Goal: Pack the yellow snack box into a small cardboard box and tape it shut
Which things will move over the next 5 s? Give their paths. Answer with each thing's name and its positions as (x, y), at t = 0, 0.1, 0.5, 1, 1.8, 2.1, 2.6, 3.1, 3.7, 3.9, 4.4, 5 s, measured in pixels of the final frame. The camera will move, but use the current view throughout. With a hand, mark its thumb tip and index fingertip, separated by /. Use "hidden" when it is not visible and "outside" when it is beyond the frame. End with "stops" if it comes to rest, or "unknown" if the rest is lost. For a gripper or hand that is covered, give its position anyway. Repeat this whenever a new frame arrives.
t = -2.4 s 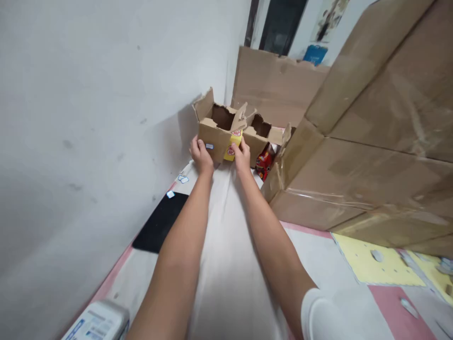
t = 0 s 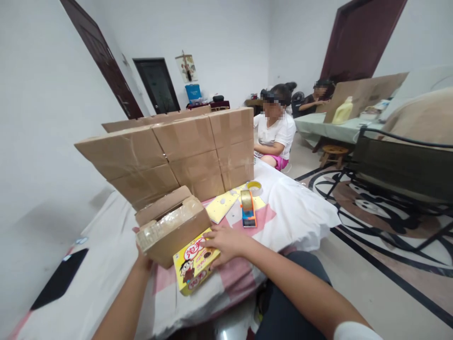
small cardboard box: hidden hidden hidden (170, 238) (170, 233) (175, 268) (186, 268) (182, 262) (190, 264) (185, 264) (186, 258) (182, 259)
yellow snack box: (196, 262) (195, 264) (196, 260) (193, 257) (185, 287) (159, 209) (152, 237) (181, 215) (151, 229) (156, 230) (178, 241) (176, 244)
right hand: (212, 267)/(201, 247) (208, 268)/(202, 251) (204, 251)/(211, 243) (201, 244)/(204, 240) (214, 266)/(208, 240) (196, 227)/(201, 200) (179, 241)/(180, 222) (204, 220)/(204, 206) (180, 235)/(180, 217) (183, 235)/(183, 217) (198, 237)/(197, 230) (194, 244)/(196, 235)

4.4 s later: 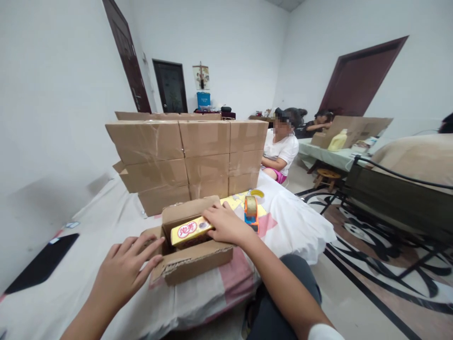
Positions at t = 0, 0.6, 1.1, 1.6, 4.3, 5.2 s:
small cardboard box: (196, 250) (195, 250) (194, 252) (194, 245) (188, 244) (188, 244)
orange and blue tape dispenser: (251, 212) (251, 212) (251, 212) (251, 212) (267, 227) (262, 215)
left hand: (156, 255)/(165, 240) (159, 258)/(166, 235) (156, 265)/(165, 240) (159, 245)/(151, 222) (280, 223)/(264, 194) (267, 237)/(268, 245)
right hand: (209, 232)/(208, 225) (202, 239)/(204, 231) (221, 231)/(217, 226) (225, 226)/(225, 203) (290, 198)/(264, 209) (279, 197)/(268, 210)

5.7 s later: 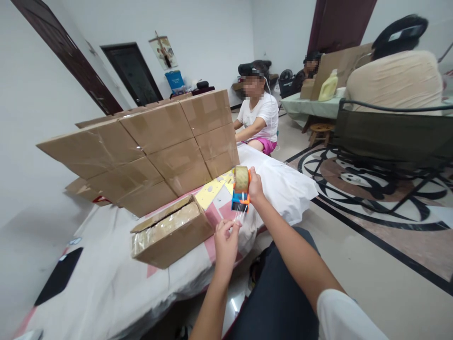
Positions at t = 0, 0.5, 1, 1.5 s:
strip of clear tape: (239, 216) (236, 217) (241, 216) (232, 223)
right hand: (252, 165)/(244, 177) (252, 164)/(247, 179) (249, 170)/(251, 188) (244, 169)/(239, 180)

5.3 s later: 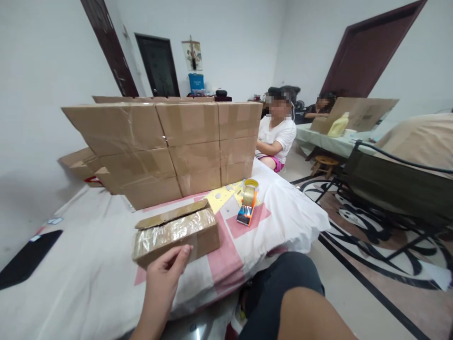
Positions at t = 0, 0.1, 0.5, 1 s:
strip of clear tape: (195, 243) (191, 245) (177, 249) (181, 211)
left hand: (187, 248)/(188, 248) (185, 249)/(187, 250) (174, 262)/(179, 257) (176, 249)/(164, 222)

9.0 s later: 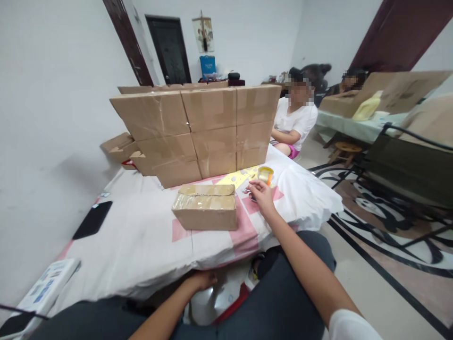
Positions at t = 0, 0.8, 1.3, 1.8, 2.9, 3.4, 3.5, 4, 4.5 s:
small cardboard box: (205, 208) (205, 208) (205, 208) (205, 208) (193, 212) (286, 151) (302, 156) (298, 153) (298, 152)
small white label sticker: (247, 189) (240, 201) (236, 206) (230, 216) hidden hidden hidden hidden hidden
left hand: (217, 286)/(215, 282) (217, 290)/(214, 285) (218, 289)/(216, 283) (241, 262)/(242, 262) (211, 231)/(175, 222) unknown
right hand: (247, 186)/(250, 184) (240, 202)/(242, 198) (234, 208)/(238, 209) (229, 213)/(231, 203) (213, 232)/(214, 212) (299, 176)/(306, 164) (310, 177)/(315, 167) (302, 179)/(316, 177) (307, 181)/(312, 178)

